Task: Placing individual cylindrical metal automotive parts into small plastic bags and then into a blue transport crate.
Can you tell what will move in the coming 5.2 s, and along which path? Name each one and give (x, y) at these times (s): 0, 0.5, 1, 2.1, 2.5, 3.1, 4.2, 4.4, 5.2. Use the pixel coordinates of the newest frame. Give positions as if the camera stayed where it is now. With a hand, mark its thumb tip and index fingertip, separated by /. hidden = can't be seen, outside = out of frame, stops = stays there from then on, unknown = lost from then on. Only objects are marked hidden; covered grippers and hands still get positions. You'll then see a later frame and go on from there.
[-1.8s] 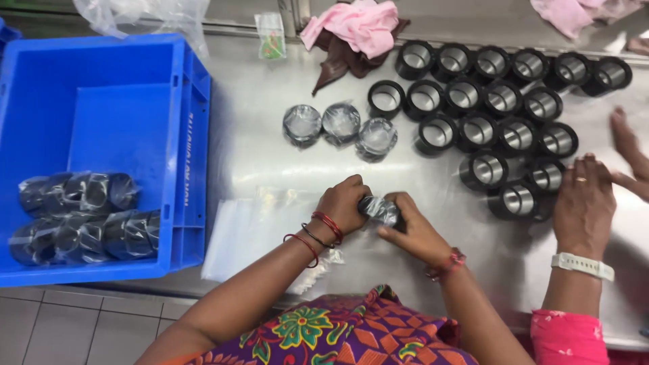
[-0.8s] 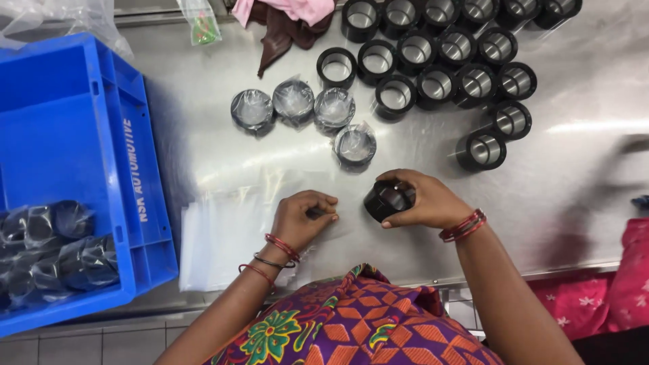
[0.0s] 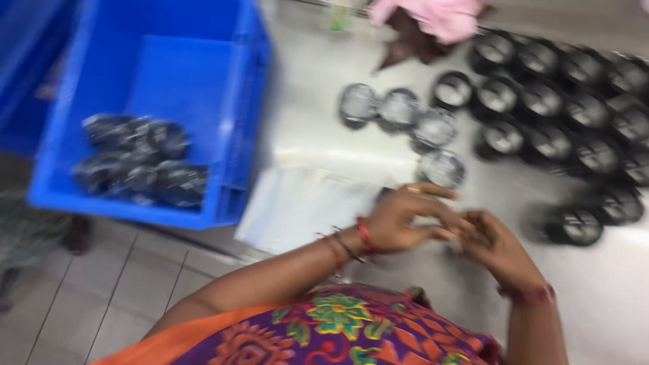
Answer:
black metal ring: (390, 201) (415, 226) (437, 234) (390, 179) stops
black metal ring: (576, 226) (576, 226) hidden (532, 246) (432, 242) (436, 246) (506, 184) stops
black metal ring: (619, 205) (619, 205) (619, 205) (619, 205) (619, 205) (619, 205) (529, 241) (459, 259) (430, 242)
small clear plastic bag: (451, 233) (418, 232) (437, 232) hidden hidden hidden hidden hidden hidden
small clear plastic bag: hidden hidden hidden (431, 258) (465, 263) (441, 254) hidden hidden hidden
small clear plastic bag: hidden hidden hidden hidden hidden hidden (418, 262) (433, 251) (432, 253)
left hand: (446, 233)/(452, 224) (404, 234)/(411, 202) (393, 242)/(399, 215) (429, 260)/(430, 254) (460, 260)/(458, 257) (432, 250)/(441, 233) (416, 256)/(418, 252) (426, 254)/(427, 248) (416, 248)/(418, 224)
right hand: (459, 242)/(458, 217) (424, 225)/(431, 218) (444, 235)/(455, 225) (524, 255)/(590, 233) (483, 264)/(480, 240) (456, 257)/(467, 245) (509, 254)/(549, 222) (460, 276)/(472, 235) (426, 251)/(435, 233)

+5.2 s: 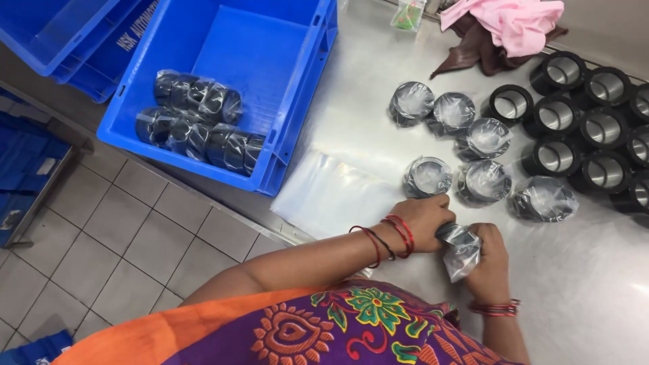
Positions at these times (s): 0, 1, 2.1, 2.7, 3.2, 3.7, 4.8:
bagged black metal ring: (411, 103) (411, 103) (411, 103) (411, 103) (435, 92) (431, 112) (230, 70)
bagged black metal ring: (451, 114) (451, 114) (451, 114) (451, 114) (448, 116) (433, 130) (249, 77)
bagged black metal ring: (485, 139) (485, 139) (485, 139) (485, 139) (476, 127) (458, 159) (259, 81)
bagged black metal ring: (484, 182) (484, 172) (246, 113) (231, 106) stops
black metal ring: (427, 178) (437, 183) (232, 107) (212, 101) stops
black metal ring: (545, 200) (545, 200) (545, 200) (532, 191) (487, 135) (484, 163) (273, 86)
black metal ring: (458, 243) (484, 183) (254, 115) stops
left hand: (446, 245)/(451, 222) (431, 201)/(449, 171) (229, 132)/(257, 93) (380, 113)/(385, 77) (430, 121)/(450, 78) (433, 137)/(442, 107) (251, 48)/(251, 53)
right hand: (454, 251)/(466, 235) (461, 202)/(503, 151) (236, 136)/(244, 83) (501, 183)/(561, 183) (452, 141)/(511, 109) (450, 158)/(500, 142) (254, 29)/(266, 46)

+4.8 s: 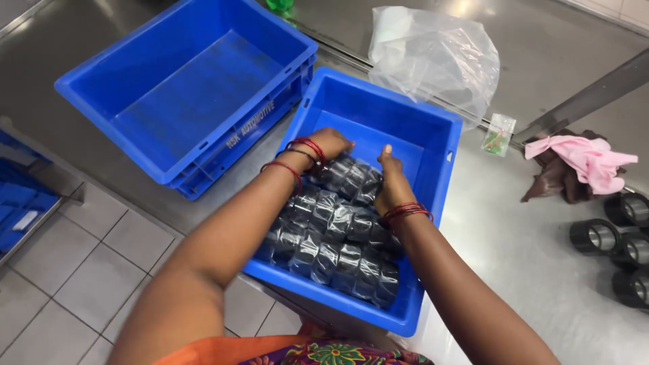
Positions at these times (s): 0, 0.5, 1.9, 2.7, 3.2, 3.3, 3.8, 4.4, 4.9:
bagged black metal ring: (333, 170) (309, 169) (343, 176) stops
bagged black metal ring: (347, 176) (321, 173) (356, 180) stops
bagged black metal ring: (360, 182) (339, 174) stops
black metal ring: (372, 188) (350, 178) stops
black metal ring: (594, 237) (594, 237) (620, 348) outside outside outside stops
black metal ring: (637, 287) (637, 287) (637, 287) (637, 287) (637, 287) (637, 287) (618, 318) (562, 341) (552, 330)
small clear plastic bag: hidden hidden (606, 352) (594, 342) (604, 311) hidden hidden hidden hidden
small clear plastic bag: hidden hidden hidden hidden outside (545, 359) (557, 337) outside (587, 343)
left hand: (351, 149)/(342, 150) (354, 158)/(343, 154) (616, 355)/(613, 351) (570, 335)/(575, 326) outside/(565, 360) (559, 360)/(558, 356) (560, 341)/(559, 337) outside (558, 334)/(567, 319)
right hand: (385, 147)/(376, 154) (429, 185)/(430, 171) (615, 363)/(598, 339) (593, 361)/(602, 344) (602, 341)/(636, 319) (622, 323)/outside (639, 339)/outside outside/(602, 335) (594, 364)/(606, 346)

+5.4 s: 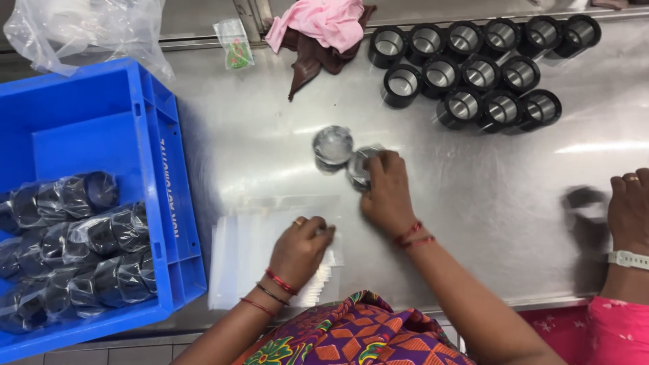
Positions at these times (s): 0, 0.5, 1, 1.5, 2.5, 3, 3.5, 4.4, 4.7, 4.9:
black metal ring: (365, 167) (346, 152) stops
black metal ring: (402, 85) (395, 118) (400, 217) (396, 228) (364, 216) (410, 202) (384, 137) stops
black metal ring: (460, 108) (460, 108) (460, 108) (460, 108) (460, 108) (460, 108) (455, 108) (363, 225) (367, 222) (363, 213)
small clear plastic bag: (327, 243) (337, 241) (350, 236) (354, 223) (365, 221) (413, 202) hidden hidden hidden hidden
small clear plastic bag: hidden hidden hidden hidden hidden hidden (341, 246) (365, 207) (383, 225) (371, 219)
left hand: (326, 237)/(329, 232) (347, 237)/(343, 231) (352, 231)/(350, 230) (354, 226)/(354, 221) (356, 228)/(361, 198) (356, 238)/(353, 209) (351, 233)/(342, 228) (356, 212)/(356, 211) (369, 222)/(367, 217) (360, 235)/(354, 222)
right hand: (376, 186)/(369, 161) (384, 141)/(404, 101) (403, 242)/(396, 193) (404, 249)/(394, 199) (372, 218)/(382, 207) (404, 208)/(416, 197) (444, 107)/(487, 85) (382, 213)/(390, 202) (357, 240)/(353, 204) (364, 212)/(372, 200)

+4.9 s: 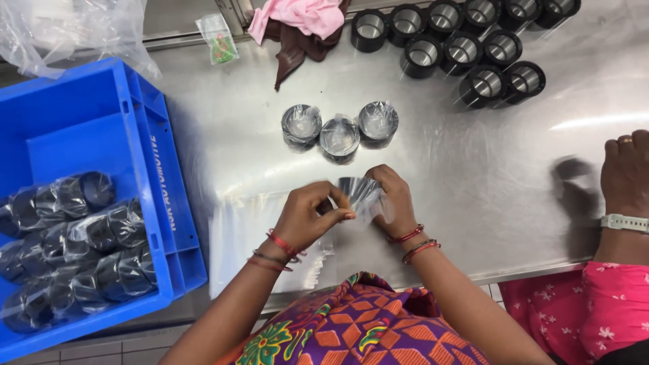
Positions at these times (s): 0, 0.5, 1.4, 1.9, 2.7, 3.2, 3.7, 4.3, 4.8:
black metal ring: (357, 194) (368, 196) (405, 140) stops
black metal ring: (483, 86) (483, 86) (458, 144) (351, 203) (365, 209) (424, 177) stops
black metal ring: (522, 81) (522, 81) (522, 81) (522, 81) (522, 81) (522, 81) (494, 135) (355, 220) (361, 208)
small clear plastic bag: hidden hidden (365, 205) (382, 203) (367, 208) hidden hidden hidden hidden
small clear plastic bag: hidden hidden hidden hidden hidden (328, 251) (351, 218) (390, 219) (361, 218)
left hand: (354, 213)/(348, 202) (358, 204)/(353, 186) (364, 210)/(362, 208) (375, 206)/(376, 201) (357, 206)/(354, 193) (332, 242)/(333, 237) (353, 226)/(352, 222) (375, 230)/(375, 225) (353, 228)/(351, 196)
right hand: (359, 194)/(365, 181) (365, 212)/(368, 191) (440, 161)/(466, 127) (400, 206)/(393, 185) (365, 224)/(364, 202) (441, 162)/(472, 133) (474, 150)/(500, 116) (403, 231)/(401, 206) (366, 211)/(374, 200)

